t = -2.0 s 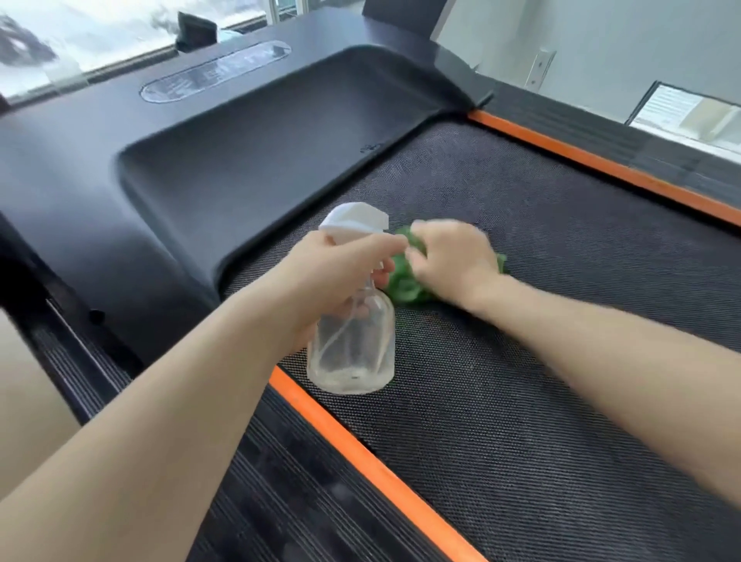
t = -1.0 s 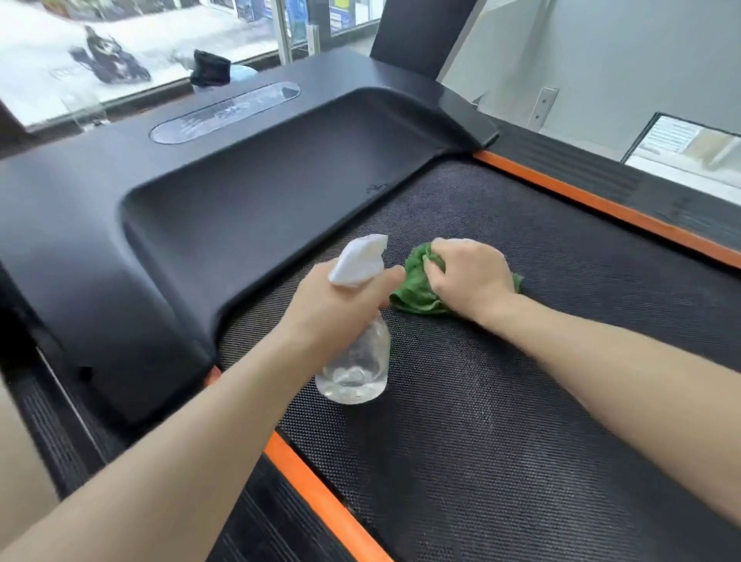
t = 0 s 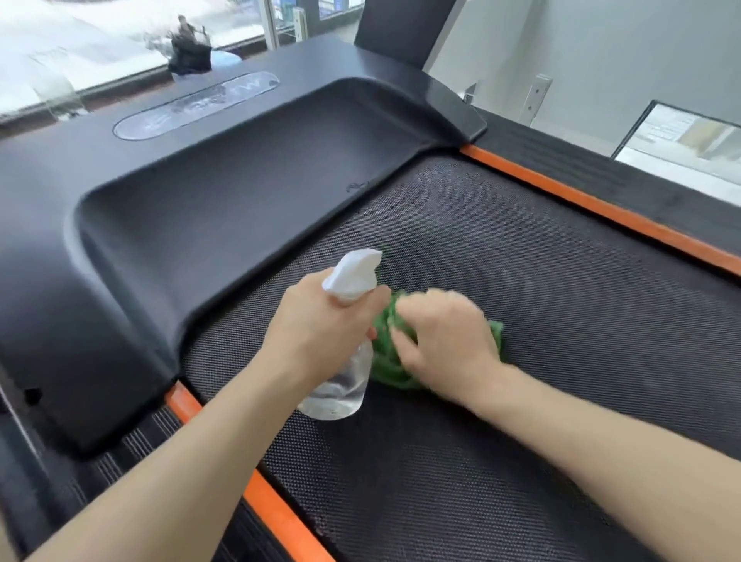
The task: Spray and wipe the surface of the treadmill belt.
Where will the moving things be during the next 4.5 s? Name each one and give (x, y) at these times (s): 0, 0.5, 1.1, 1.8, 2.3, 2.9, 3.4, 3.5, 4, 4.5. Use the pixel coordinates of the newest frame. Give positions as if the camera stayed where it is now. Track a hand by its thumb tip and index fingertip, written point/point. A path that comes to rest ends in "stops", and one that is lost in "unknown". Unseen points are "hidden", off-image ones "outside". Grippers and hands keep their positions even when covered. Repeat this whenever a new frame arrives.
clear spray bottle with white nozzle: (342, 343) (335, 341) (350, 341) (349, 340) (341, 340) (323, 334) (302, 327) (294, 329) (285, 341) (265, 367)
green cloth: (417, 342) (422, 274) (471, 285) (484, 376) (435, 290) (394, 292) (398, 360) (397, 361) (359, 273) (374, 239)
left hand: (385, 284)/(374, 307) (374, 280)/(366, 309) (393, 282)/(377, 317) (393, 283)/(377, 313) (381, 279)/(370, 315) (353, 265)/(351, 295) (322, 253)/(325, 292) (315, 255)/(315, 289) (301, 267)/(306, 297) (275, 290)/(285, 318)
right hand: (398, 328)/(417, 331) (415, 253)/(423, 262) (468, 264)/(477, 275) (475, 354)/(494, 366) (429, 268)/(438, 279) (384, 275)/(394, 281) (381, 347)/(400, 351) (380, 348)/(400, 353) (345, 259)/(356, 262) (368, 225)/(378, 231)

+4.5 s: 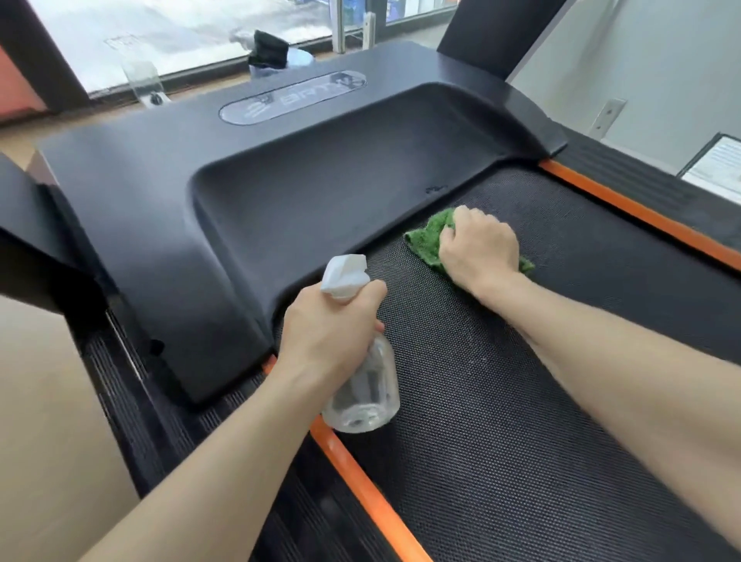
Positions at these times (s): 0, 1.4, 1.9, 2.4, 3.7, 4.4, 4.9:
clear spray bottle with white nozzle: (357, 352) (226, 514) (206, 510) (253, 502) (244, 488) (265, 481) (277, 459)
green cloth: (452, 243) (454, 492) (317, 347) (328, 374) (331, 379) (391, 455) (340, 363)
left hand: (375, 281)/(379, 308) (271, 388)/(267, 455) (236, 383)/(247, 427) (282, 390)/(287, 433) (268, 380)/(275, 420) (307, 373)/(306, 414) (313, 357)/(312, 395)
right hand: (449, 229)/(456, 236) (449, 476)/(468, 486) (307, 347)/(314, 337) (316, 355)/(304, 340) (331, 376)/(329, 363) (384, 459)/(393, 445) (341, 357)/(352, 354)

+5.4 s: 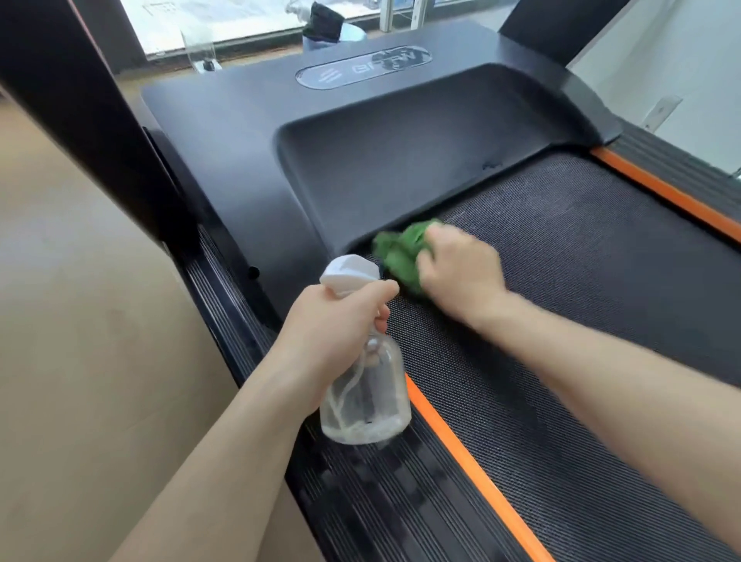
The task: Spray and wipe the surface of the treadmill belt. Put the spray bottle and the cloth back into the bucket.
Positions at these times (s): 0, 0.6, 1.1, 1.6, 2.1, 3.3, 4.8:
clear spray bottle with white nozzle: (361, 359) (356, 353) (336, 363) (293, 389) (208, 442) outside hidden
green cloth: (413, 255) (408, 313) (435, 368) (381, 301) (378, 304) (97, 430) hidden
left hand: (394, 281)/(392, 311) (384, 274)/(383, 305) (353, 270)/(351, 327) (321, 290)/(326, 317) (249, 333)/(253, 344) outside unknown
right hand: (428, 249)/(433, 252) (418, 304)/(427, 306) (446, 369)/(448, 365) (388, 293)/(398, 294) (392, 297)/(396, 306) (111, 395)/(157, 323) unknown

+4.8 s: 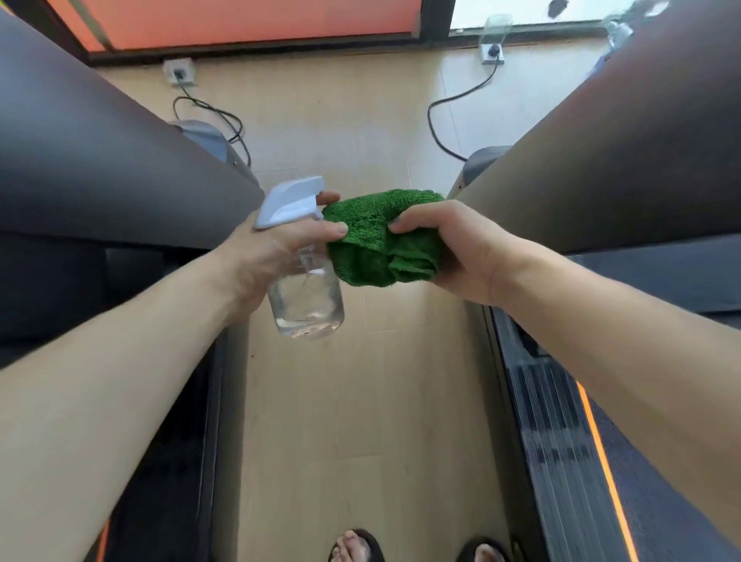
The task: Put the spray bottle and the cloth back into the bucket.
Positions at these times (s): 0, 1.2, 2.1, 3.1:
clear spray bottle with white nozzle: (301, 267) outside outside (673, 7)
green cloth: (384, 236) outside outside (679, 32)
left hand: (345, 231)/(341, 198) outside outside (699, 1)/outside
right hand: (391, 232)/(374, 225) outside outside (683, 40)/(682, 49)

